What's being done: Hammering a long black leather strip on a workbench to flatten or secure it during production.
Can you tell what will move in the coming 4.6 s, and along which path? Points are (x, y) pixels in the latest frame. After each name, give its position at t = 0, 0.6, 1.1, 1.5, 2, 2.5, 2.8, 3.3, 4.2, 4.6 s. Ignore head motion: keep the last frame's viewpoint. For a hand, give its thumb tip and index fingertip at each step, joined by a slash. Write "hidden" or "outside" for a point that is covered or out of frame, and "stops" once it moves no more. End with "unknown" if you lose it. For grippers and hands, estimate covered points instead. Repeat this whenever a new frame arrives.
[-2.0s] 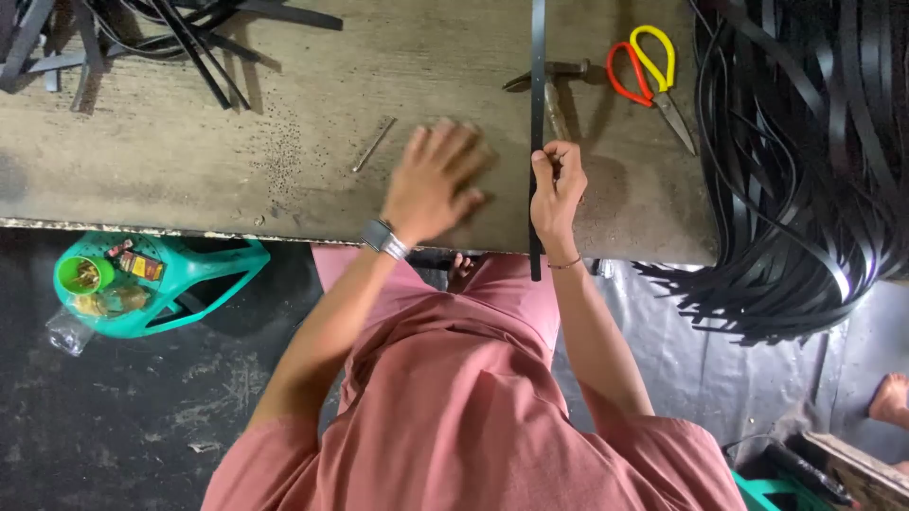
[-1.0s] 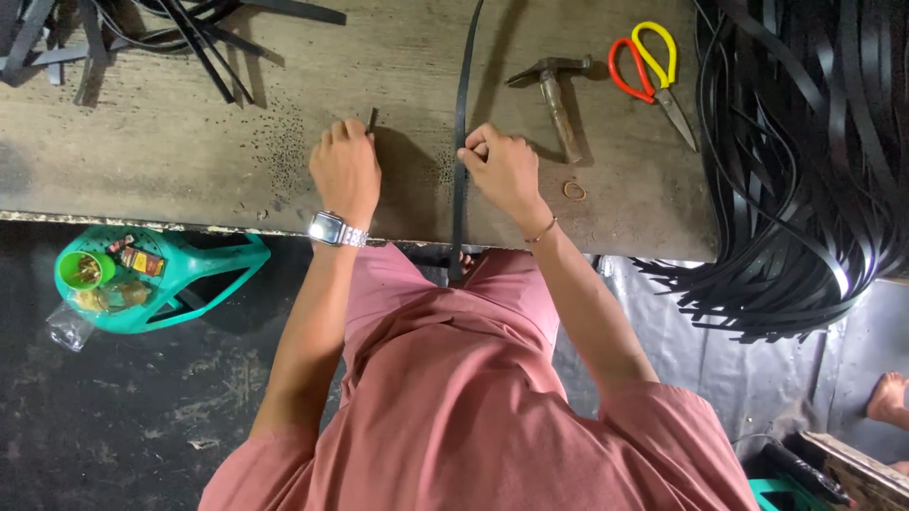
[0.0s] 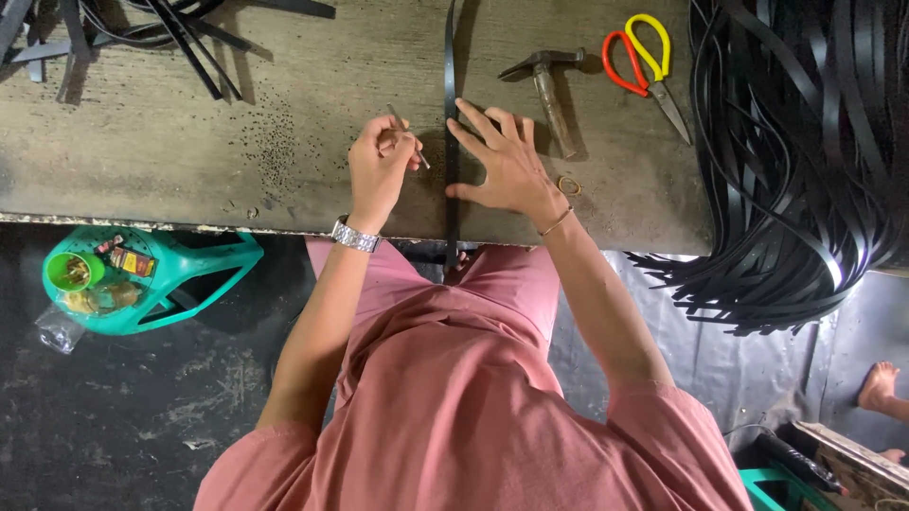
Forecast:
thin metal hole punch: (409, 138) (430, 143) (442, 146) (444, 147) (447, 146) (453, 149) (456, 152) (458, 154) (461, 157) (462, 163)
hammer with wooden handle: (548, 88) (548, 88) (548, 88) (548, 88) (548, 88) (548, 88) (548, 88) (548, 88) (553, 92) (559, 170)
left hand: (408, 136)/(406, 127) (431, 136)/(437, 137) (446, 140)/(450, 144) (449, 140)/(452, 146) (452, 141)/(455, 148) (452, 150)/(457, 161) (450, 151)/(456, 167) (457, 155)/(468, 158) (470, 164)/(473, 168) (474, 165)/(461, 177)
right hand: (441, 195)/(448, 122) (447, 212)/(455, 125) (445, 201)/(459, 119) (446, 202)/(457, 117) (446, 201)/(458, 119) (447, 202)/(460, 121) (447, 200)/(459, 120) (481, 172)/(444, 145) (555, 118)/(571, 107) (535, 192)/(553, 199)

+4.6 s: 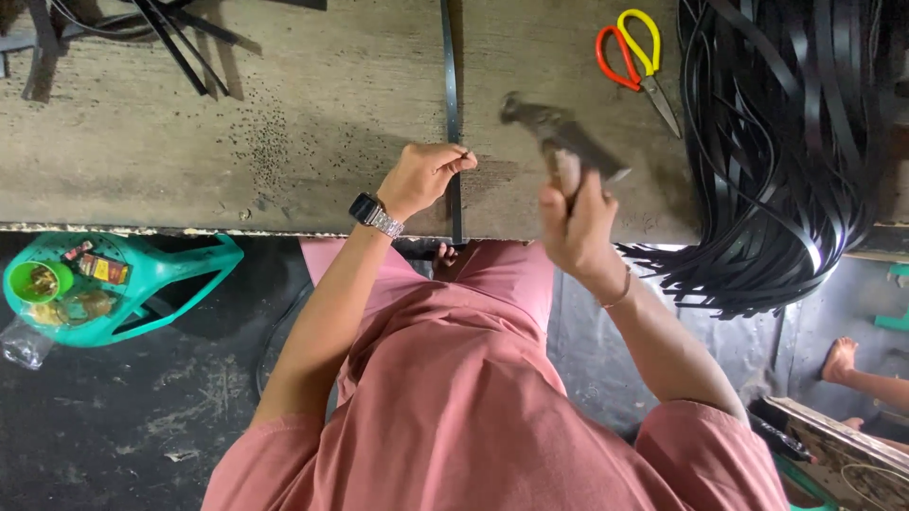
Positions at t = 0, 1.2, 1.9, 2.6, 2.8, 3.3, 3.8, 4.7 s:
thin metal hole punch: (463, 156) (465, 156) (462, 151) (416, 101) (439, 128) (443, 124) (449, 127) (458, 138)
hammer with wooden handle: (565, 162) (597, 152) (585, 103) (576, 109) (576, 109) (576, 109) (576, 109) (568, 112)
left hand: (475, 158)/(462, 170) (480, 156)/(454, 173) (457, 144)/(475, 133) (417, 87)/(425, 96) (447, 118)/(454, 122) (456, 117)/(461, 122) (462, 126)/(460, 136) (465, 139)/(463, 146)
right hand: (541, 184)/(557, 190) (582, 206)/(605, 183) (577, 126)/(599, 120) (448, 182)/(452, 129) (447, 184)/(458, 136) (446, 184)/(464, 141) (447, 184)/(462, 134) (555, 131)/(572, 133)

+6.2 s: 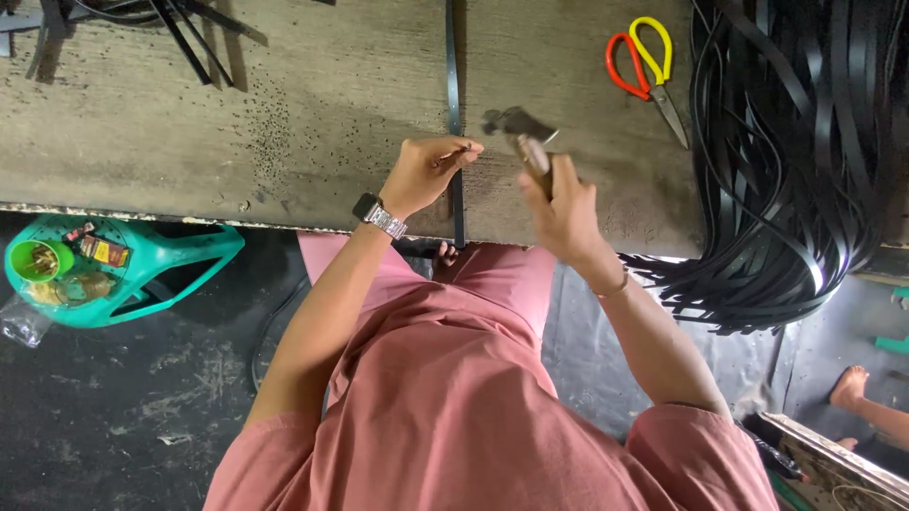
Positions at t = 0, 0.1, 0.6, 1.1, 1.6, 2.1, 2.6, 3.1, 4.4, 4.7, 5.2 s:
thin metal hole punch: (466, 149) (464, 149) (460, 149) (454, 148) (465, 163) (442, 132) (441, 135) (452, 142) (460, 151) stops
hammer with wooden handle: (533, 153) (515, 161) (514, 160) (591, 118) (591, 118) (591, 118) (591, 118) (591, 118) (524, 158) (508, 162) (581, 119)
left hand: (472, 150)/(474, 156) (471, 154)/(469, 160) (467, 155)/(463, 157) (459, 152)/(475, 128) (468, 166)/(470, 157) (444, 122)/(443, 119) (445, 129)/(447, 132) (457, 144)/(461, 148) (467, 156)/(467, 161) (463, 158)/(463, 158) (454, 157)/(468, 135)
right hand: (525, 175)/(535, 182) (510, 185)/(526, 188) (516, 188)/(540, 206) (530, 146)/(530, 120) (452, 176)/(456, 133) (436, 203)/(451, 133) (437, 200)/(451, 133) (443, 202)/(462, 129) (505, 201)/(523, 199) (506, 198)/(534, 203) (570, 145)/(594, 118)

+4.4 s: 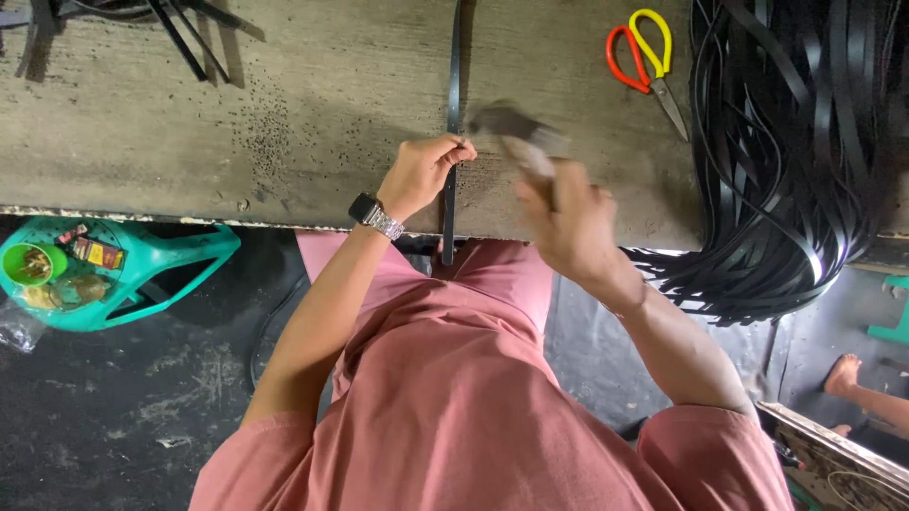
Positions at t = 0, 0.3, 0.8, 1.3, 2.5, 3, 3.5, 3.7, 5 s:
thin metal hole punch: (462, 146) (462, 148) (459, 144) (421, 119) (453, 143) (461, 149) (462, 150) (464, 140) (439, 116)
hammer with wooden handle: (527, 153) (512, 158) (584, 113) (591, 113) (591, 113) (568, 153) (700, 241) (558, 148) (588, 120)
left hand: (468, 151)/(468, 156) (465, 153)/(465, 153) (457, 153)/(470, 130) (411, 102)/(426, 116) (463, 142)/(461, 149) (460, 153)/(461, 159) (466, 153)/(464, 156) (464, 154)/(463, 151) (444, 107)/(444, 109)
right hand: (507, 197)/(525, 194) (509, 193)/(537, 199) (571, 139)/(596, 111) (443, 172)/(448, 127) (532, 135)/(557, 101) (554, 184)/(572, 186) (521, 199)/(551, 205) (535, 193)/(553, 203) (445, 174)/(457, 121)

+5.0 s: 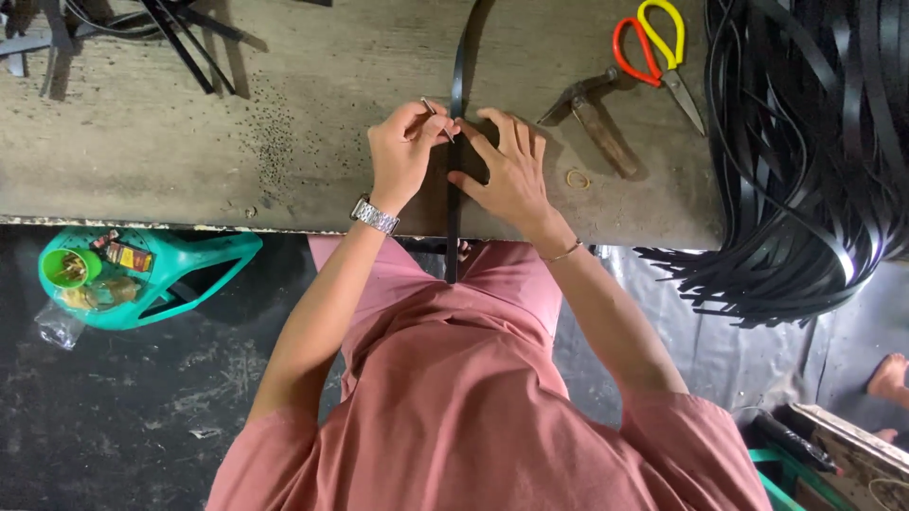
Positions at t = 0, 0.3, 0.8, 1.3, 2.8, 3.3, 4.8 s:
thin metal hole punch: (438, 121) (442, 119) (446, 119) (460, 134) (464, 138) (463, 138) (446, 122)
hammer with wooden handle: (591, 119) (591, 119) (591, 119) (592, 123) (563, 132) (592, 109) (592, 109)
left hand: (442, 111)/(443, 113) (446, 113)/(449, 115) (449, 115)/(454, 122) (459, 132)/(466, 140) (474, 143)/(469, 144) (472, 144)/(472, 129) (451, 119)/(456, 125)
right hand: (448, 178)/(459, 124) (450, 178)/(458, 125) (450, 175)/(460, 127) (591, 148)/(620, 130) (541, 184)/(559, 193) (546, 136)/(549, 113) (448, 185)/(460, 129)

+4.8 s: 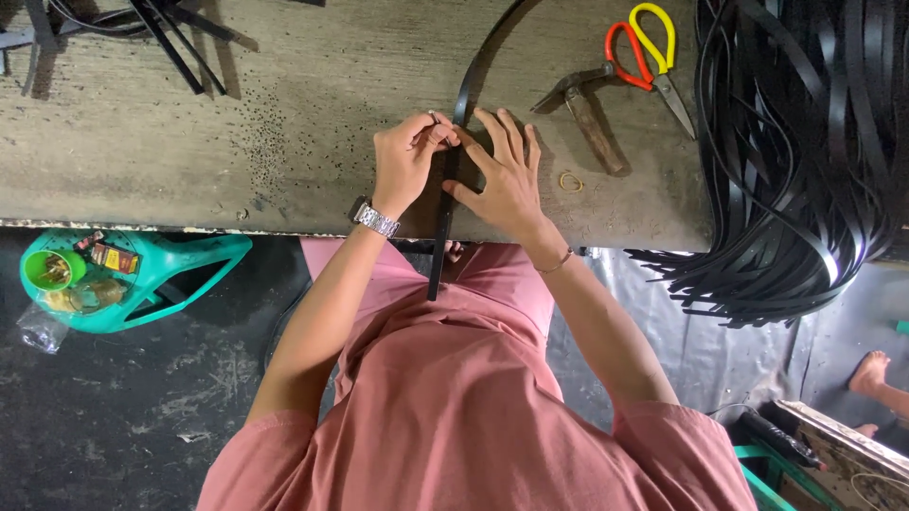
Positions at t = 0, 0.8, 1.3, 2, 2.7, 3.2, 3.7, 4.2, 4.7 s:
thin metal hole punch: (440, 125) (451, 135) (458, 140) (460, 146) (465, 149) (458, 141) (461, 147) (436, 119) (441, 114)
hammer with wooden handle: (584, 112) (584, 112) (584, 112) (501, 153) (527, 159) (591, 117) (577, 127) stops
left hand: (445, 122)/(450, 127) (456, 136)/(459, 144) (464, 140)/(460, 150) (466, 150)/(457, 158) (464, 155)/(467, 152) (444, 141)/(457, 123) (466, 150)/(459, 152) (439, 109)/(434, 119) (444, 109)/(442, 119)
right hand: (442, 187)/(454, 131) (442, 187)/(455, 129) (567, 143)/(603, 114) (508, 183)/(530, 191) (528, 198)/(557, 207) (587, 140)/(607, 128) (450, 173)/(455, 133) (440, 175)/(460, 116) (439, 175)/(459, 116)

